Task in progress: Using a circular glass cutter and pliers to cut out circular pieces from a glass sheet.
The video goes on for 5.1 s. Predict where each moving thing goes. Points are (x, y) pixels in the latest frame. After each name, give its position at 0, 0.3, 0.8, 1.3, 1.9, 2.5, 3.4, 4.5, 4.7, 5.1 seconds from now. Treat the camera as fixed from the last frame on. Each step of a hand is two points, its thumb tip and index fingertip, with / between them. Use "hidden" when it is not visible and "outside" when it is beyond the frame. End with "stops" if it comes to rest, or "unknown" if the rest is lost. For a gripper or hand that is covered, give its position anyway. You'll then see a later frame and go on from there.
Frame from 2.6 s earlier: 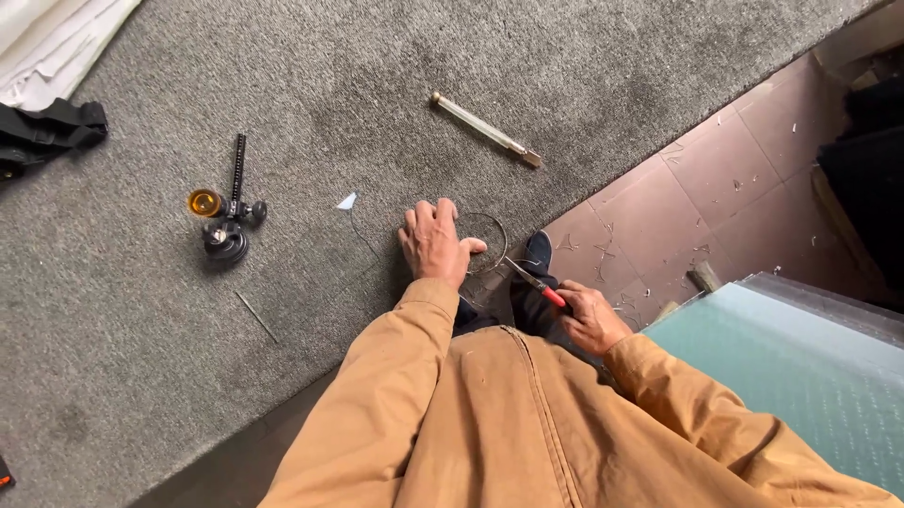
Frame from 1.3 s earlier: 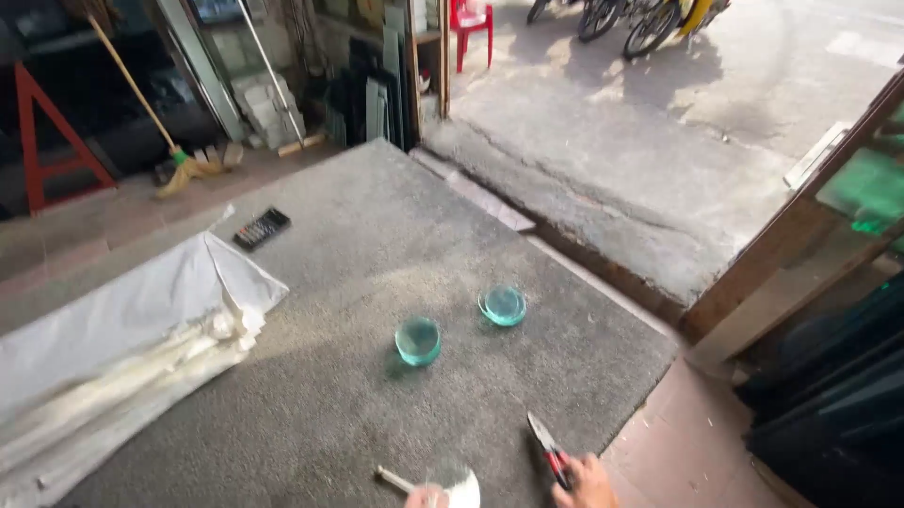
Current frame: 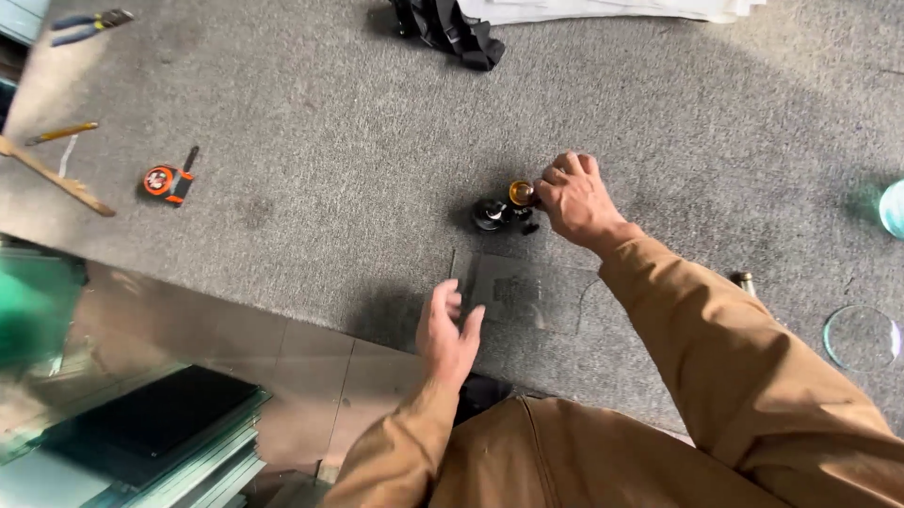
black circle cutter with orange cap: (508, 207) (507, 208) (550, 326) (574, 300) (542, 333) (566, 302) (583, 289) (562, 301) (559, 298) (577, 300)
left hand: (479, 309)/(453, 285) (497, 233)/(483, 182) (528, 337)/(541, 282) (565, 309)/(546, 277) (501, 343)/(506, 327) (544, 284)/(545, 276) (556, 315)/(562, 272) (564, 311)/(554, 287) (546, 309)/(550, 281) (484, 272)/(433, 203)
right hand: (538, 199)/(544, 195) (534, 222)/(540, 222) (580, 337)/(579, 330) (642, 320)/(643, 316) (633, 336)/(633, 331) (634, 319)/(631, 318) (655, 302)/(668, 289) (545, 275)/(563, 285) (539, 267)/(567, 277) (642, 297)/(649, 296)

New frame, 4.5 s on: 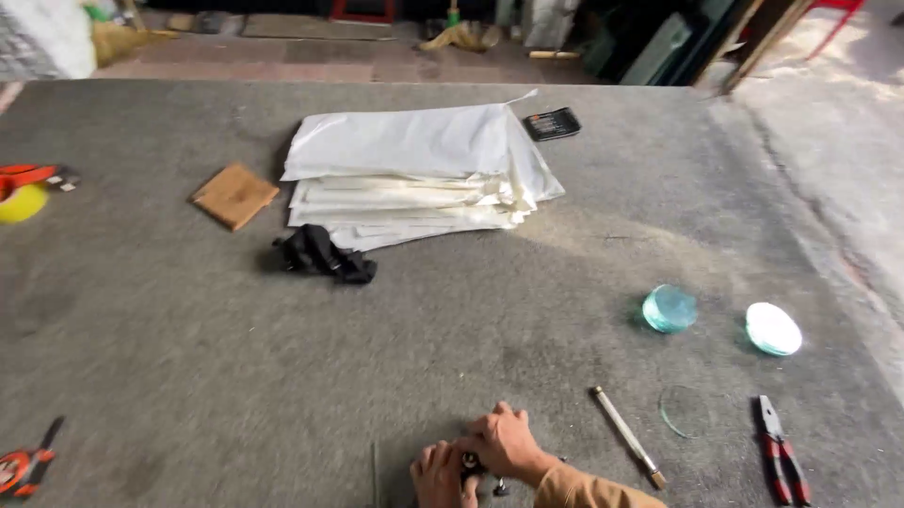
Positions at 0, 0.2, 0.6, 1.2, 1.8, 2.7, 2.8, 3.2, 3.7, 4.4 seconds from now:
black circle cutter with orange cap: (480, 464) (475, 461) (489, 460) (491, 462) (471, 483) (442, 490) (447, 476) (477, 435) (489, 458) (473, 463)
left hand: (485, 473)/(469, 452) (469, 477)/(465, 448) (404, 461)/(343, 409) (404, 459)/(344, 393) (406, 454)/(341, 393) outside outside/(454, 506) outside/(442, 500) (455, 502)/(449, 486) (467, 484)/(464, 452)
right hand: (458, 444)/(476, 448) (451, 438)/(477, 439) (538, 437)/(542, 435) (533, 457)/(544, 461) outside (438, 502)/(404, 466) (431, 492)/(405, 440) (481, 404)/(498, 370) (513, 458)/(541, 441) (460, 468)/(470, 440)

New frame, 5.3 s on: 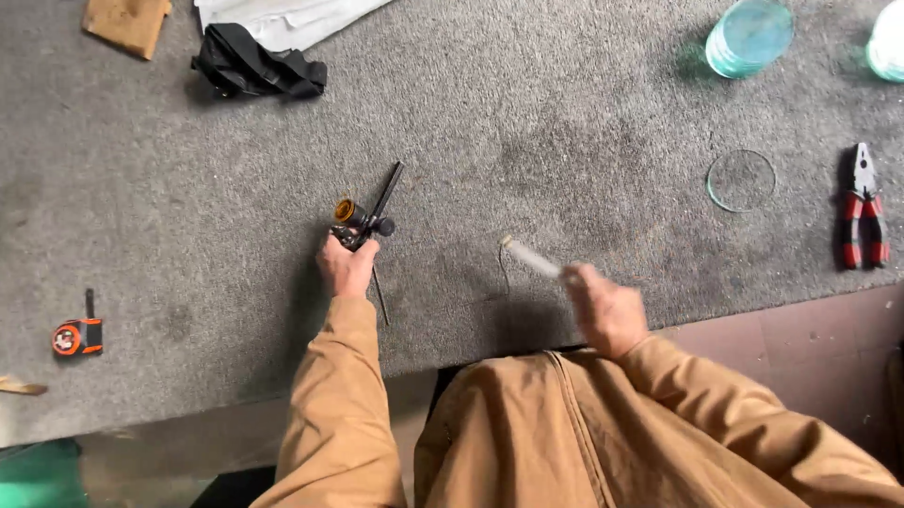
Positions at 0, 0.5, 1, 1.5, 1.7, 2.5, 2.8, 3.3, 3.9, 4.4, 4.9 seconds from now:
red-handled pliers: (862, 205) (862, 205) (862, 205) (862, 205) (862, 205) (862, 205) (862, 205) (862, 205) (862, 205) (869, 192) (844, 253)
pen-style glass cutter: (548, 268) (502, 285) (601, 314) (546, 307) (538, 315) (592, 332) (598, 311) (603, 300) (654, 233) (654, 188) (654, 188)
clear glass sheet: (441, 282) (442, 284) (493, 267) (488, 269) (488, 269) (527, 294) (531, 298) (508, 287) (454, 282) (459, 272) (459, 272)
clear glass disc: hidden hidden (524, 253) (524, 255) (524, 255) hidden hidden (568, 288) (571, 281) (569, 280) (586, 296)
left hand: (373, 245)/(357, 238) (387, 307)/(367, 297) (463, 290)/(430, 270) (467, 293)/(427, 268) (468, 290)/(429, 268) (491, 271)/(489, 274) (495, 279)/(494, 286) (491, 274)/(495, 279) (438, 293)/(438, 297) (566, 278)/(548, 261) (587, 296)/(567, 274)
right hand: (568, 283)/(564, 277) (522, 312)/(526, 307) (545, 308)/(557, 304) (526, 285)/(527, 300) (522, 289)/(530, 304) (576, 311)/(556, 328) (565, 294)/(575, 321) (567, 286)/(577, 310) (657, 245)/(653, 246) (808, 219)/(866, 199) (816, 281)/(839, 272)

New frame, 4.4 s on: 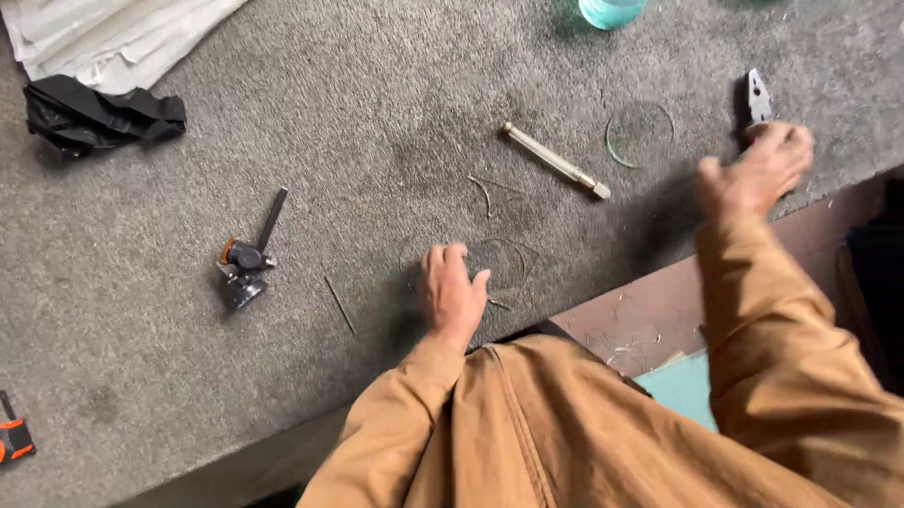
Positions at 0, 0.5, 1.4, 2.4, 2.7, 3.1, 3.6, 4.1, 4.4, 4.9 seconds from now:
red-handled pliers: (763, 126) (744, 195) (546, 363) (562, 359) (562, 359) (563, 358) (554, 369) (554, 367) (566, 378) (573, 374)
clear glass disc: (494, 272) (514, 286) (527, 293) (532, 295) (531, 294) (531, 294) (518, 295) (517, 301) stops
left hand: (490, 272)/(468, 259) (515, 286)/(489, 269) (524, 292)/(505, 271) (531, 293)/(516, 270) (531, 294)/(516, 269) (532, 293)/(517, 270) (523, 291)/(509, 286) (522, 298)/(511, 263) (523, 299)/(511, 266) (530, 299)/(519, 275)
right hand: (715, 162)/(763, 132) (728, 226)/(747, 214) (551, 398)/(551, 395) (573, 395)/(569, 389) (573, 393)/(569, 390) (573, 390)/(572, 389) (564, 403)/(563, 400) (562, 404)/(561, 400) (573, 409)/(574, 407) (580, 410)/(570, 399)

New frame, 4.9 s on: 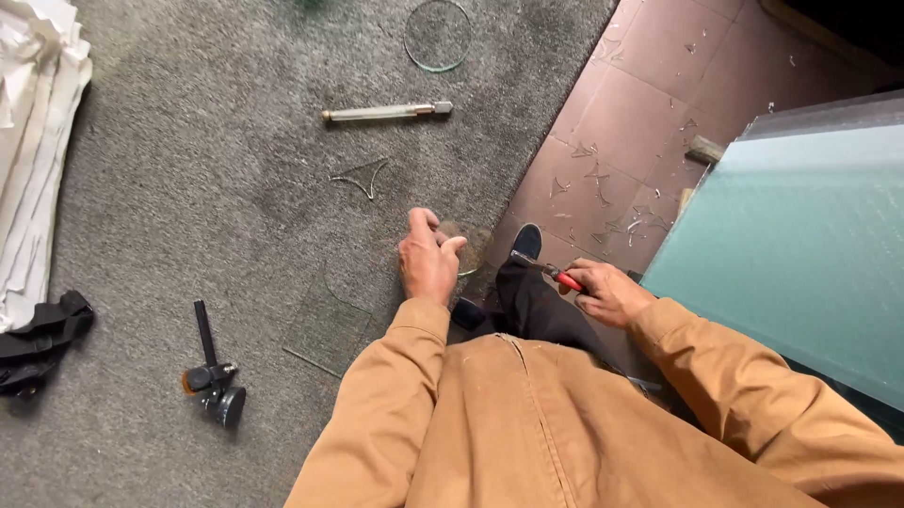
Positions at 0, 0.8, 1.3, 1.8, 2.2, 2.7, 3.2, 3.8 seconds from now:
red-handled pliers: (554, 274) (530, 258) (535, 276) (512, 287) (507, 285) (503, 176) (535, 70) outside
clear glass disc: (455, 250) (456, 236) (456, 235) (456, 236) (453, 230) (437, 131) (431, 35) (449, 38)
triangular glass offcut: (366, 176) (366, 176) (366, 176) (366, 176) (356, 181) (335, 220) hidden hidden
left hand: (461, 238)/(434, 225) (457, 235)/(421, 212) (451, 234)/(429, 209) (384, 223)/(373, 221) (372, 188)/(352, 173) (345, 216)/(333, 212) (484, 435)/(473, 439) (383, 441)/(378, 450)
right hand: (580, 299)/(567, 296) (558, 276)/(561, 279) (563, 301)/(556, 299) (538, 316)/(536, 312) (537, 310)/(538, 305) (536, 217)/(537, 221) (564, 105)/(581, 104) (491, 0)/outside

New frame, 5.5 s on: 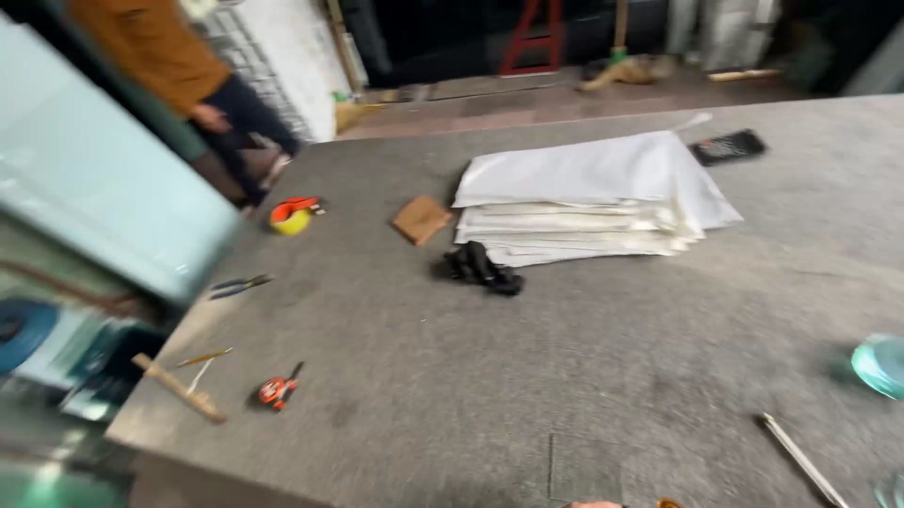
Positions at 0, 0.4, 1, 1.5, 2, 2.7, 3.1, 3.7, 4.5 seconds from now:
black circle cutter with orange cap: hidden hidden (612, 489) (604, 462) (604, 467) (606, 470) (607, 465) (610, 464) (592, 449)

